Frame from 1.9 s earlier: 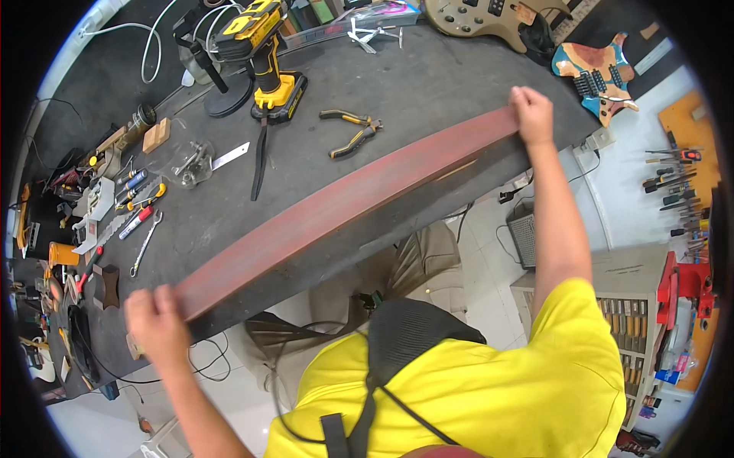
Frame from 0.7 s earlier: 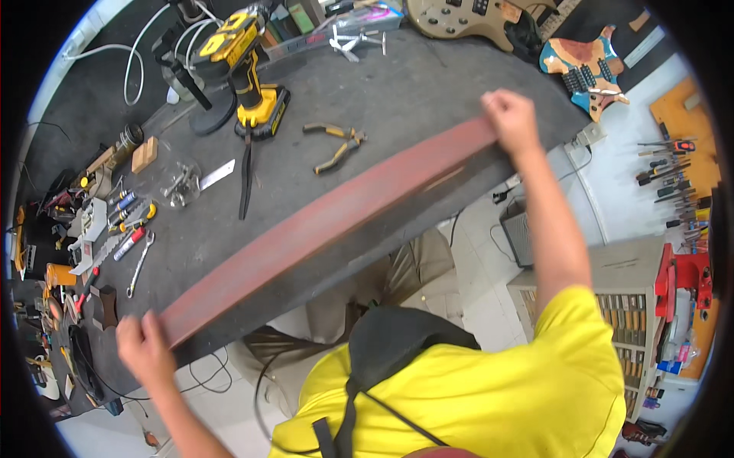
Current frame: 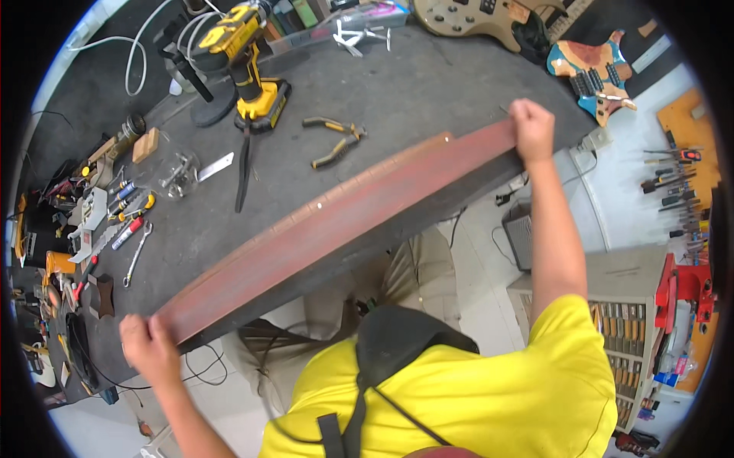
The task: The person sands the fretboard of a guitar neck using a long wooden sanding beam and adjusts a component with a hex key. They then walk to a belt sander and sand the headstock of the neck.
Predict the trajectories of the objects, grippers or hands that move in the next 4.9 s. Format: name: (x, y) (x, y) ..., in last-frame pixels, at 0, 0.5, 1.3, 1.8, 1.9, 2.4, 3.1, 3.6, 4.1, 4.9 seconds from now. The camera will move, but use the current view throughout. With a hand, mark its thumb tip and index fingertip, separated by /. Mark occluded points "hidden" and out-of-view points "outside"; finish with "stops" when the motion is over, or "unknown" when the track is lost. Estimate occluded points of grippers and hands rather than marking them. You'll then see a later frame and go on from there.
long reddish-brown sanding beam: (335, 221) (294, 238) (311, 142) (282, 146) (274, 146) stops
guitar neck with dotted fretboard: (307, 216) (307, 216) (307, 216) (307, 216) (307, 216) (229, 270) (224, 268) (228, 261) (235, 243) (250, 254)
left hand: (133, 325)/(128, 338) (120, 330)/(118, 341) (136, 238)/(126, 257) (128, 228)/(116, 233) (127, 278)/(107, 271) (167, 322)/(134, 315) (153, 317)/(138, 312) (146, 311)/(126, 303) (150, 312)/(129, 308) (161, 313)/(135, 303)
right hand: (496, 106)/(499, 117) (438, 133)/(452, 137) (478, 52)/(484, 70) (484, 67)/(488, 65) (496, 99)/(497, 95) (492, 132)/(494, 128) (496, 138)/(494, 137) (476, 139)/(472, 141) (434, 131)/(442, 123) (468, 125)/(479, 127)

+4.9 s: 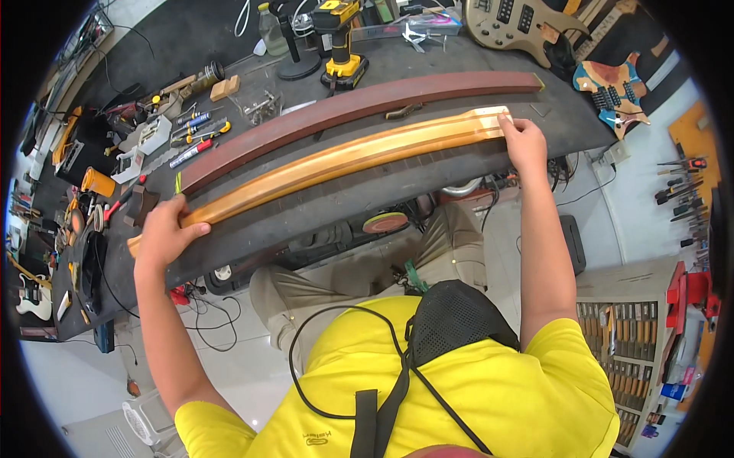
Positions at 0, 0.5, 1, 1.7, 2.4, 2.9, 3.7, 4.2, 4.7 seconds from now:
guitar neck with dotted fretboard: (330, 161) (334, 141) (337, 157) (340, 172) (336, 173) (339, 171) (334, 161) (339, 167) (338, 176)
left hand: (205, 230)/(180, 216) (186, 218)/(165, 219) (192, 230)/(175, 216) (180, 241)/(167, 228) (180, 244)/(168, 227) (187, 237)/(173, 223) (192, 233)/(177, 226) (188, 235)/(172, 228) (183, 238)/(164, 226)
right hand: (504, 114)/(513, 121) (545, 111)/(539, 105) (525, 129)/(523, 109) (524, 121)/(524, 110) (522, 121)/(520, 108) (527, 121)/(523, 109) (536, 120)/(525, 108) (537, 124)/(525, 110) (537, 126)/(525, 112)

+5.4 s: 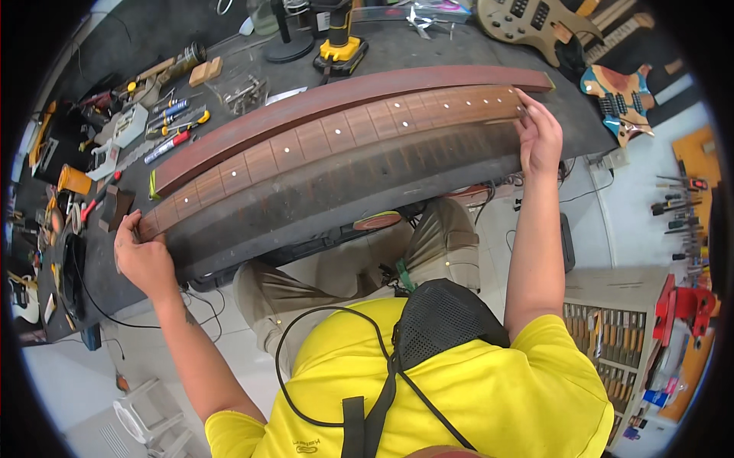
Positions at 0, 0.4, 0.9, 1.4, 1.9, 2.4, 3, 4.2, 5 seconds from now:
guitar neck with dotted fretboard: (314, 140) (323, 89) (421, 6) (360, 140) (346, 148) (333, 151) (317, 158) (345, 153) (347, 155)
left hand: (151, 230)/(136, 213) (139, 193)/(111, 173) (127, 180)/(103, 147) (170, 220)/(152, 201) (216, 219)/(184, 206) (217, 215)/(184, 204) (214, 219)/(185, 204) (207, 220)/(183, 203) (206, 224)/(183, 205)
right hand: (534, 106)/(520, 93) (579, 101)/(567, 97) (629, 138)/(617, 128) (584, 123)/(572, 117) (502, 134)/(515, 108) (333, 198)/(357, 132) (327, 208)/(331, 142) (378, 170)/(414, 117) (513, 142)/(528, 120)

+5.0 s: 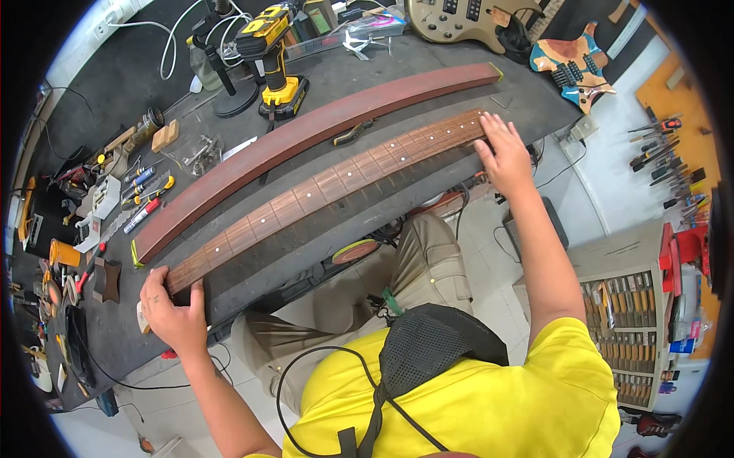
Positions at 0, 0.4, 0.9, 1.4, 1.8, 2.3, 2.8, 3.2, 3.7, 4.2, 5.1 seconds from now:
long reddish-brown sanding beam: (305, 132) (305, 132) (305, 132) (305, 132) (318, 128) (294, 106) (306, 124) (297, 129) (287, 135) stops
left hand: (190, 285)/(165, 270) (192, 283)/(166, 269) (202, 278)/(171, 269) (196, 269)/(163, 255) (191, 228)/(175, 196) (156, 196)/(149, 181) (191, 225)/(180, 210) (179, 213)/(165, 184) (111, 248)/(107, 235) (107, 296)/(102, 293) (112, 289)/(107, 288)
right hand: (471, 142)/(482, 115) (431, 152)/(444, 123) (435, 149)/(432, 125) stops

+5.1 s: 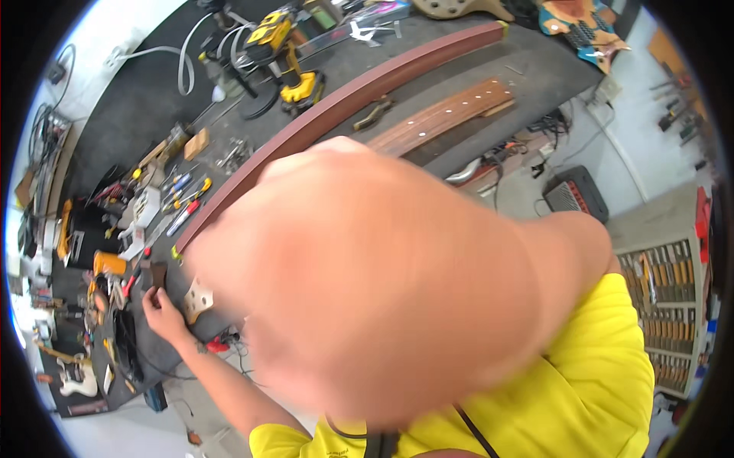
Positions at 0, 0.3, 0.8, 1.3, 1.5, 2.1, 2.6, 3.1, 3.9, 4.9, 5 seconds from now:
bunch of metal T-shaped radius gauges: (373, 32) (373, 32) (373, 32) (373, 32) (371, 34) (318, 155) (367, 303) (352, 312) (353, 294) (441, 191) (478, 132)
left hand: (159, 288)/(154, 287) (162, 289)/(157, 288) (167, 288)/(160, 286) (163, 294)/(160, 293) (164, 294)/(161, 293) (224, 263)/(199, 243) (348, 256)/(341, 237) (337, 277)/(337, 253) (343, 275)/(346, 267) (439, 229)/(447, 204) (415, 227)/(420, 193)
right hand: (305, 337)/(284, 289) outside/(249, 412) (415, 15)/(410, 9) (385, 28)/(387, 20) (377, 36)/(390, 26) (371, 113)/(377, 104) (395, 254)/(374, 229) (376, 269)/(362, 246) (390, 231)/(368, 219) (475, 156)/(461, 140) (500, 110)/(494, 99)

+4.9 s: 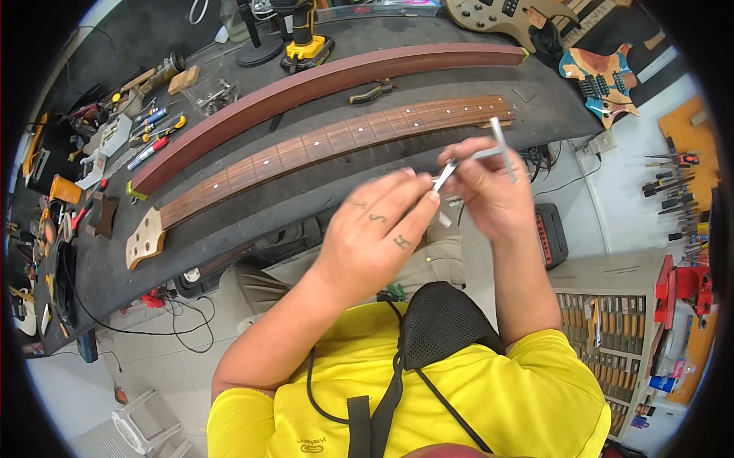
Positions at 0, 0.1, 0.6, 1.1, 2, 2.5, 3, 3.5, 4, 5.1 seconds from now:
long reddish-brown sanding beam: (315, 82) (315, 82) (315, 82) (315, 82) (315, 82) (315, 82) (315, 82) (341, 102) (330, 105) (321, 120)
bunch of metal T-shaped radius gauges: (456, 169) (499, 131) (528, 89) (518, 87) (536, 74) (565, 75) (550, 21) stops
small metal hex key: (522, 96) (522, 96) (522, 96) (522, 96) (522, 96) (522, 96) (521, 77) (465, 21) (460, 30) hidden
left hand: (411, 223)/(429, 198) (386, 214)/(404, 180) (323, 212)/(330, 187) (321, 215)/(328, 187) (325, 215)/(331, 188) (331, 221)/(335, 198) (324, 227)/(332, 195) (254, 159)/(247, 140) (243, 141)/(239, 121) (230, 93)/(210, 72)
right hand: (467, 159)/(456, 141) (503, 124)/(499, 113) (529, 93)/(527, 88) (526, 91)/(521, 85) (537, 88)/(533, 82) (547, 97)/(546, 87) (526, 86)/(527, 85) (468, 20)/(467, 14) (441, 69)/(433, 57) (388, 81)/(385, 63)

